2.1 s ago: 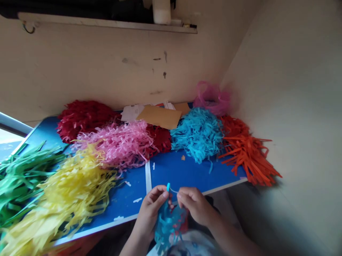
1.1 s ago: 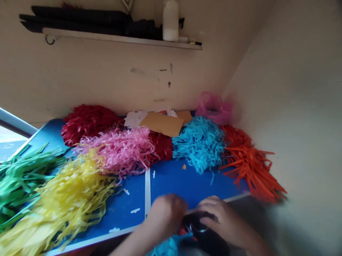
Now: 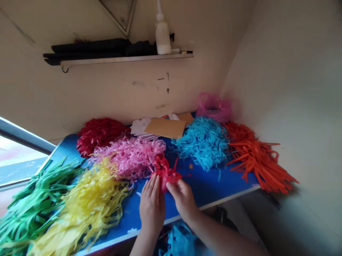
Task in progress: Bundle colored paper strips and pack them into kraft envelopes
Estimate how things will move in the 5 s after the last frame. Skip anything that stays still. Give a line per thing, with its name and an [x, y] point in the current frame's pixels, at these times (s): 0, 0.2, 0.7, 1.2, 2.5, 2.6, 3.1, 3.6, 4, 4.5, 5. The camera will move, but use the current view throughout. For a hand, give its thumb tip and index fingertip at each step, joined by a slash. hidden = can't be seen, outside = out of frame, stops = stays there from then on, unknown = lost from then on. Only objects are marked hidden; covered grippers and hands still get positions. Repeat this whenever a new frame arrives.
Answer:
red paper tassel: [165, 174] [159, 179] [164, 177] [160, 190] [174, 182] [173, 183] [172, 185] [173, 187] [173, 184] [172, 188] [170, 189]
left hand: [160, 190]/[160, 176] [135, 183]/[138, 176] [157, 182]/[162, 172] [155, 201]/[163, 192] [171, 203]/[175, 187] [172, 199]/[179, 188] [165, 197]/[172, 192] [164, 197]/[171, 187] [165, 213]/[171, 197] [164, 187]/[162, 192] [161, 186]/[161, 192]
right hand: [166, 181]/[164, 180] [146, 204]/[149, 195] [162, 201]/[158, 184] [157, 207]/[153, 193] [182, 189]/[177, 188] [184, 187]/[179, 188] [181, 191]/[176, 192] [179, 191]/[177, 194] [179, 197]/[178, 200] [178, 181]/[181, 185] [176, 181]/[179, 184]

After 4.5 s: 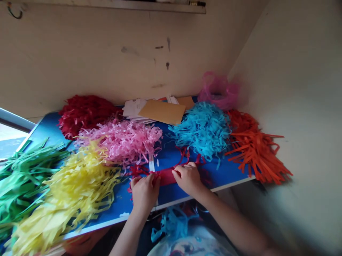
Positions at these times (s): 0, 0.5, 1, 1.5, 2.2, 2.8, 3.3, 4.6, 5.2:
red paper tassel: [167, 176] [165, 177] [165, 178] [164, 175] [163, 175] [166, 173] [168, 172] [170, 171] [169, 169]
left hand: [158, 176]/[157, 180] [156, 174]/[155, 180] [158, 182]/[163, 180] [156, 185]/[163, 179] [166, 189]/[169, 181] [160, 172]/[157, 177] [158, 174]/[162, 172] [161, 174]/[163, 176] [166, 172]/[167, 173]
right hand: [174, 170]/[176, 173] [171, 169]/[174, 172] [173, 176]/[169, 176] [177, 182]/[172, 178] [173, 177]/[172, 179] [174, 169]/[178, 172] [175, 170]/[178, 168] [178, 166]/[180, 167] [175, 166]/[177, 169]

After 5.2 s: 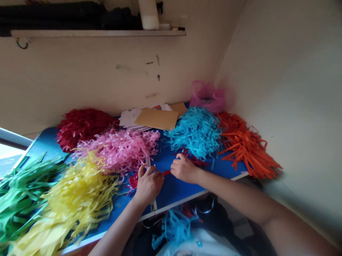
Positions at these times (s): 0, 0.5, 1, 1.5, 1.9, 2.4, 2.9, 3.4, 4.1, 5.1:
red paper tassel: [167, 173] [167, 174] [171, 175] [171, 174] [170, 187] [176, 203] [167, 201] [173, 207] [175, 208] [181, 204]
left hand: [164, 176]/[165, 177] [162, 177]/[166, 177] [163, 178]/[163, 180] [167, 177]/[171, 176] [164, 186]/[171, 185] [167, 190]/[170, 188] [161, 188]/[163, 189] [170, 186]/[170, 190] [172, 192]/[176, 195] [179, 198]/[184, 199]
right hand: [172, 169]/[174, 172] [172, 171]/[173, 175] [178, 171]/[180, 173] [176, 171]/[177, 174] [173, 184]/[174, 186] [169, 188]/[171, 187] [183, 156]/[180, 157] [177, 183]/[174, 183] [176, 190]/[175, 189] [185, 193]/[182, 195]

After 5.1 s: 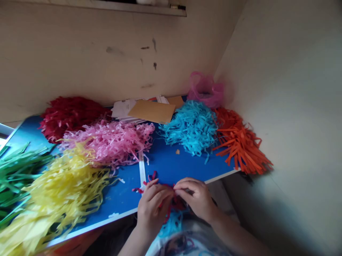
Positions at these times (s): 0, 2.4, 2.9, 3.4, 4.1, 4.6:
red paper tassel: [171, 199] [182, 210] [161, 220] [195, 237] [142, 225] [139, 230]
thin white ribbon: [197, 204] [197, 204] [197, 203] [201, 197] [163, 187] [162, 194]
left hand: [170, 193]/[174, 194] [182, 205]/[180, 206] [164, 210]/[166, 208] [191, 203]/[189, 212] [157, 204]/[158, 203] [156, 196]/[156, 196]

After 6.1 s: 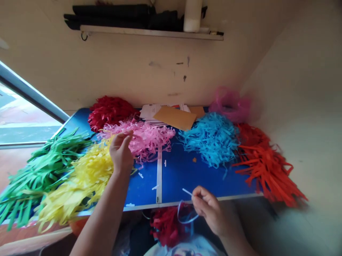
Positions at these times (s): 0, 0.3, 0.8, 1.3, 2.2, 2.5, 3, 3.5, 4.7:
thin white ribbon: [189, 193] [197, 185] [186, 217] [189, 212] [184, 188] [179, 192] [181, 203] [202, 209] [174, 204]
pink paper tassel: [134, 144] [155, 165] [175, 214] [177, 211] [174, 219] [179, 213] [171, 219] [186, 219] [186, 219]
left hand: [131, 137]/[131, 135] [166, 173]/[168, 172] [178, 187]/[177, 192] [179, 194]/[180, 191] [176, 192]/[177, 193] [180, 201]/[182, 200] [178, 206]/[182, 210] [151, 181]/[153, 181] [101, 197]/[102, 197]
right hand: [196, 198]/[196, 204] [202, 186]/[202, 188] [181, 189]/[180, 191] [182, 188]/[181, 193] [192, 193]/[189, 187] [185, 193]/[182, 186] [181, 195]/[182, 199] [200, 214]/[200, 207] [180, 208]/[176, 210]

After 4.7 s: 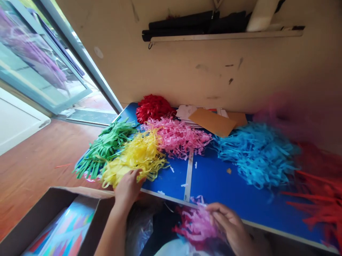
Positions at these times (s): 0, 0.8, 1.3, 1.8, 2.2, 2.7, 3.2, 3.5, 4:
thin white ribbon: [204, 206] [205, 189] [205, 195] [254, 214] [223, 197] [219, 195] [222, 194] [222, 196] [219, 196]
yellow paper tassel: [136, 169] [181, 180] [199, 186] [203, 232] [210, 210] [207, 231] [208, 233] [207, 233] [204, 227]
left hand: [142, 175]/[142, 175] [169, 167]/[170, 160] [165, 161]/[165, 157] [217, 222]/[219, 230] [214, 210]/[219, 203] [217, 208]/[219, 205] [217, 208]/[217, 208] [215, 209]/[219, 211] [214, 203]/[214, 199]
right hand: [213, 212]/[206, 213] [195, 183]/[193, 183] [206, 190]/[201, 186] [249, 236]/[242, 228] [226, 203]/[225, 212] [220, 203]/[217, 206] [223, 207]/[219, 207] [225, 209]/[219, 208] [229, 206]/[221, 192]

